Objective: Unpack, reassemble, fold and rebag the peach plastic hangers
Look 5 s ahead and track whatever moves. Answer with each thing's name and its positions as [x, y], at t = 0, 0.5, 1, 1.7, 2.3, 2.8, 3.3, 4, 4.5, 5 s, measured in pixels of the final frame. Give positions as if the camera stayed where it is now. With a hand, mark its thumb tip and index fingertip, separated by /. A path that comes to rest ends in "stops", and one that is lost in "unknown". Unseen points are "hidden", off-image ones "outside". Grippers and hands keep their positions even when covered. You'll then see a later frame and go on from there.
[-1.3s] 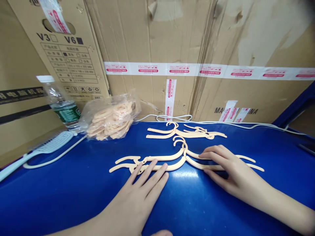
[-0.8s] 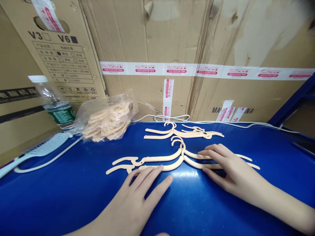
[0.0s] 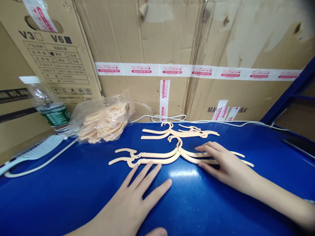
peach plastic folding hanger: [170, 132] [170, 132] [170, 132] [170, 132] [170, 132] [170, 132] [171, 132] [184, 123] [189, 130] [198, 143]
peach hanger end piece: [190, 128] [190, 128] [190, 128] [191, 127] [187, 121] [147, 175] [133, 168] [120, 148] stops
left hand: [165, 231]/[173, 183] [164, 227]/[172, 182] [162, 226]/[171, 185] [161, 225]/[168, 186] [156, 227]/[172, 194] [153, 179]/[155, 175] [139, 158]/[139, 174] [141, 152]/[137, 157] [136, 151]/[135, 156] [140, 154]/[138, 161]
right hand: [201, 161]/[195, 152] [201, 161]/[195, 153] [205, 141]/[201, 140] [193, 126]/[194, 127] [187, 122]/[193, 123] [157, 177]/[160, 169] [187, 137]/[184, 137] [197, 139]/[197, 136] [202, 144]/[198, 139] [208, 145]/[203, 144]

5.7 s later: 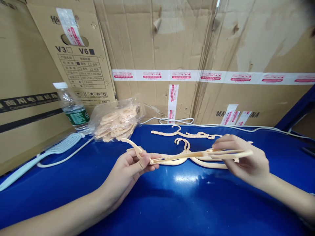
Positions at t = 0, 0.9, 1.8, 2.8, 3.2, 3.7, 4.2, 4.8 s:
peach plastic folding hanger: [207, 155] [193, 152] [189, 153] [189, 160] stops
peach hanger end piece: [137, 150] [130, 150] [130, 173] [136, 163] stops
left hand: [156, 155]/[151, 159] [152, 155]/[144, 157] [173, 229]/[200, 219] [173, 219]/[178, 188] [174, 217]/[180, 185] [174, 218]/[179, 186] [174, 220]/[176, 185] [174, 218]/[174, 184]
right hand: [222, 152]/[213, 154] [214, 158]/[207, 156] [207, 166]/[212, 171] [211, 170]/[219, 171] [211, 167]/[219, 167] stops

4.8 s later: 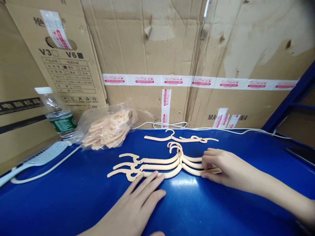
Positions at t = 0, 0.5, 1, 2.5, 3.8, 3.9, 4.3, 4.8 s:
peach plastic folding hanger: [172, 137] [172, 137] [172, 137] [172, 137] [182, 126] [185, 130] [198, 142] [200, 158]
peach hanger end piece: [193, 138] [193, 138] [193, 138] [177, 133] [130, 163] [128, 159] [129, 153] [134, 156]
left hand: [166, 233]/[167, 194] [162, 228]/[167, 196] [162, 226]/[166, 193] [152, 190]/[156, 185] [147, 171]/[140, 172] [146, 168]/[140, 169] [145, 163]/[143, 163] [147, 168]/[145, 171]
right hand: [203, 171]/[210, 172] [205, 171]/[209, 170] [207, 170]/[210, 171] [180, 138]/[178, 139] [194, 139]/[196, 140] [199, 146]/[201, 146] [209, 154]/[203, 152] [209, 162]/[201, 159]

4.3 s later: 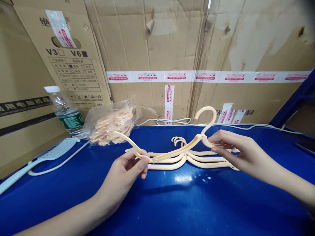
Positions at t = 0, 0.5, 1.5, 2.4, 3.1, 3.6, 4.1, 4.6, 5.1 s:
peach plastic folding hanger: [186, 153] [186, 153] [186, 153] [186, 153] [186, 155] [182, 144] [183, 147] stops
peach plastic folding hanger: [185, 149] [185, 149] [185, 149] [185, 149] [185, 151] [182, 141] [182, 143] stops
peach plastic folding hanger: [187, 157] [187, 157] [187, 157] [187, 157] [186, 158] [182, 147] [183, 150] stops
peach plastic folding hanger: [202, 136] [204, 151] [192, 161] [195, 153] [187, 165] [183, 152] [183, 155] stops
left hand: [150, 156]/[148, 157] [152, 160]/[150, 164] [148, 159]/[139, 161] outside/[162, 225] [155, 204]/[165, 177] [160, 174]/[167, 156] [160, 173]/[167, 156] [161, 173]/[166, 154] [161, 175]/[167, 161]
right hand: [213, 147]/[208, 146] [213, 155]/[205, 152] [208, 169]/[198, 166] [220, 173]/[206, 168] [206, 179]/[198, 157] [197, 161]/[196, 143] [219, 141]/[217, 122] [230, 135]/[224, 122] [230, 136]/[224, 126]

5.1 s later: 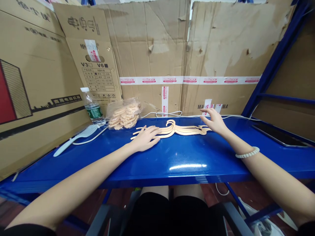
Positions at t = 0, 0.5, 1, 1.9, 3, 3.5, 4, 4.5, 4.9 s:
left hand: [159, 138]/[163, 133] [164, 143]/[170, 138] [164, 143]/[168, 137] [162, 144]/[162, 135] [152, 135]/[153, 131] [143, 133]/[144, 131] [144, 137]/[142, 137] [146, 138]/[143, 138] [149, 138]/[146, 138]
right hand: [201, 116]/[199, 111] [193, 126]/[188, 125] [190, 126]/[188, 122] [179, 130]/[181, 123] [191, 127]/[187, 126] [193, 130]/[190, 130] stops

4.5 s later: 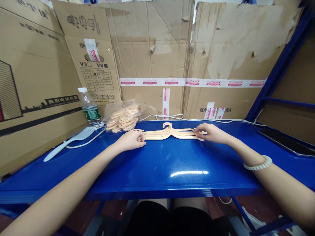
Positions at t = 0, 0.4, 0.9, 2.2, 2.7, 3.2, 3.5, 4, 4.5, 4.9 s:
peach plastic folding hanger: [171, 135] [171, 134] [170, 133] [172, 126] [171, 124] [170, 122] [170, 123] [172, 147] [166, 149] [165, 148]
peach hanger end piece: hidden hidden [138, 137] [148, 132] [153, 132] [153, 131] [152, 130] [158, 133] [157, 133] [159, 131]
left hand: [145, 143]/[142, 143] [148, 143]/[145, 143] [161, 154]/[164, 152] [153, 136]/[153, 128] [153, 132]/[153, 135] [153, 132]/[152, 134] [153, 130]/[151, 133] [158, 132]/[157, 135] [157, 132]/[153, 135] [156, 137]/[155, 138]
right hand: [196, 135]/[194, 135] [196, 134]/[193, 134] [190, 135]/[189, 137] [190, 134]/[191, 135] [193, 131]/[190, 131] [197, 129]/[189, 123] [190, 128]/[189, 125] [183, 128]/[187, 128] [170, 141]/[164, 139] [171, 146]/[163, 134]

